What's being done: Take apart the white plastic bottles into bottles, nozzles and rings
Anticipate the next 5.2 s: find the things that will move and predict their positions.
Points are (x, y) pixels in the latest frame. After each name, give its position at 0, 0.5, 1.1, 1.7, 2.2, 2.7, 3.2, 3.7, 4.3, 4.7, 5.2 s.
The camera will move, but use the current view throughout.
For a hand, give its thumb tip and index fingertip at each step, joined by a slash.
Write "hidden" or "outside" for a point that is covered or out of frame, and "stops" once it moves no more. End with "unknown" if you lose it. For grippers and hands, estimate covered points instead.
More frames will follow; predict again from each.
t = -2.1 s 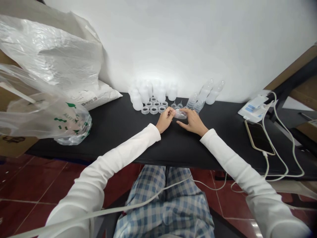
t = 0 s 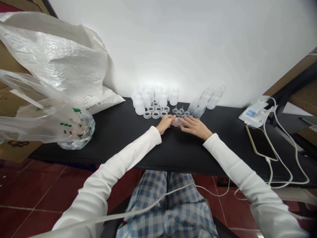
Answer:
clear plastic dome cap: (182, 122) (185, 117) (182, 123) (184, 119) (194, 110) (201, 108) stops
white plastic screw ring: (176, 122) (178, 118) (176, 122) (178, 119) (172, 117) (173, 118) (174, 119) (174, 119) (177, 117) (183, 118) (182, 119)
clear pointed nozzle: hidden hidden hidden hidden (176, 117) (177, 118) (177, 119) (177, 119) (180, 117) (186, 118) (186, 119)
left hand: (179, 114)/(173, 121) (180, 113)/(176, 119) (178, 114)/(172, 121) (180, 112)/(175, 119) (173, 111)/(170, 117) (174, 111)/(170, 118) (175, 112)/(171, 118) (175, 112)/(171, 119) (179, 114)/(176, 117) (183, 119)/(180, 116) (187, 122)/(184, 116)
right hand: (185, 125)/(178, 128) (181, 122)/(183, 114) (186, 124)/(177, 125) (180, 123)/(181, 113) (193, 113)/(194, 105) (206, 107)/(212, 99) (202, 110)/(204, 101) (201, 111)/(208, 100) (196, 113)/(196, 108) (185, 122)/(185, 119) (183, 122)/(185, 123)

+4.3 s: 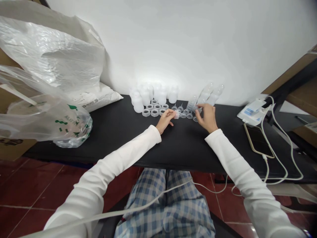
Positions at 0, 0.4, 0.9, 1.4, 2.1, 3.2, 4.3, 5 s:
white plastic screw ring: (176, 114) (182, 115) (181, 116) (165, 109) (135, 114) (137, 112) stops
clear pointed nozzle: (179, 114) (185, 116) (185, 117) (192, 113) (196, 112) (196, 113) (196, 113) hidden
white plastic bottle: (212, 99) (212, 99) (212, 99) (212, 99) (212, 99) (212, 99) (212, 99) (188, 108)
clear plastic dome cap: (221, 88) (221, 88) (221, 88) (221, 88) (221, 88) (221, 88) (220, 89) (201, 98)
white plastic screw ring: (217, 93) (217, 93) (217, 93) (217, 93) (217, 93) (217, 93) (216, 93) (195, 102)
left hand: (178, 112)/(175, 114) (182, 117)/(179, 114) (186, 119)/(183, 114) (163, 99)/(166, 109) (140, 117)/(134, 110) (140, 114)/(137, 111) (135, 113)/(136, 108) (178, 118)/(180, 105)
right hand: (195, 111)/(195, 105) (183, 120)/(184, 117) (182, 120)/(184, 121) (190, 113)/(192, 112) (200, 112)/(195, 110) (204, 108)/(199, 108) (206, 104)/(216, 99) (180, 110)/(185, 104)

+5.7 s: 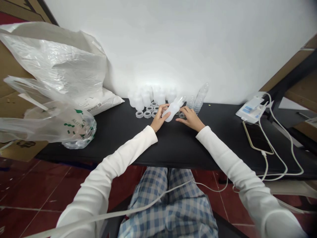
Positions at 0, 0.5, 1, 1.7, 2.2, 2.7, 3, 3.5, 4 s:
white plastic bottle: (170, 112) (169, 118) (164, 114) (158, 110) (159, 110) (161, 111) (162, 111) (165, 118) (165, 116)
clear plastic dome cap: (181, 101) (184, 117) (182, 114) (202, 99) (208, 110) (202, 112) stops
white plastic screw ring: (177, 106) (179, 118) (176, 113) (169, 105) (171, 106) (172, 108) (173, 108) (177, 118) (176, 118)
clear pointed nozzle: hidden hidden hidden (175, 103) (176, 104) (178, 106) (179, 108) (181, 119) (180, 119)
left hand: (170, 112)/(169, 106) (168, 112)/(169, 114) (158, 101)/(163, 111) (151, 101)/(156, 107) (152, 102)/(157, 107) (154, 102)/(158, 108) (156, 103)/(160, 109) (161, 106)/(165, 113) (159, 104)/(164, 111)
right hand: (176, 118)/(176, 112) (183, 110)/(184, 114) (177, 118)/(178, 111) (199, 102)/(204, 92) (205, 112)/(210, 105) (204, 109)/(204, 108) (209, 103)/(208, 103) (179, 118)/(176, 116) (174, 123)/(173, 115)

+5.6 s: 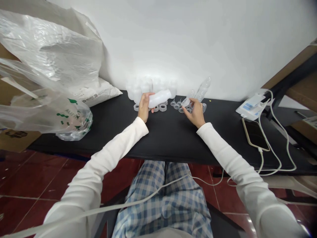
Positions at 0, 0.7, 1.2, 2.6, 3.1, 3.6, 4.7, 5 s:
white plastic bottle: (158, 99) (118, 87) hidden (128, 95) stops
white plastic screw ring: (186, 102) (184, 103) (183, 104) (174, 108) (174, 111) hidden (166, 116) (160, 114)
clear pointed nozzle: (189, 106) (188, 107) (187, 108) (178, 110) (177, 113) (174, 115) (194, 108) (193, 108)
left hand: (148, 93)/(153, 95) (117, 91)/(118, 93) unknown
right hand: (182, 108)/(187, 99) (181, 108)/(186, 100) (180, 109)/(184, 100) (175, 113)/(175, 110) (175, 113)/(178, 116) (173, 117)/(174, 116) (194, 105)/(189, 103) (193, 106)/(189, 104)

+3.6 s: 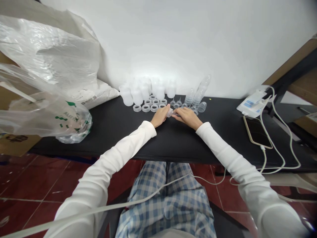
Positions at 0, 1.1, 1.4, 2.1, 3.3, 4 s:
white plastic screw ring: hidden (165, 115) (159, 114) (150, 113) hidden hidden
clear pointed nozzle: (174, 114) (194, 107) (193, 107) (194, 107) hidden hidden
right hand: (172, 116)/(173, 115) (193, 104)/(188, 102) (193, 105)/(189, 103) (192, 105)/(192, 104) (196, 99)/(195, 101) (209, 79)/(210, 74)

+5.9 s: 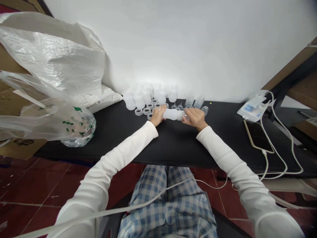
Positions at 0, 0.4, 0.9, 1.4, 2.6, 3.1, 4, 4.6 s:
white plastic bottle: (171, 114) (169, 112) (168, 110) (167, 111) (164, 103) (155, 97) (128, 103) (129, 105)
clear cap with nozzle and ring: (185, 116) (182, 112) (181, 113) (180, 114) (188, 105) (189, 107) (185, 108) (180, 111)
right hand: (179, 115)/(182, 115) (182, 116)/(174, 113) (182, 109)/(181, 112) (175, 116)/(177, 109) (183, 108)/(188, 100) (184, 108)/(188, 105) (181, 109)/(186, 104) (182, 104)/(184, 113)

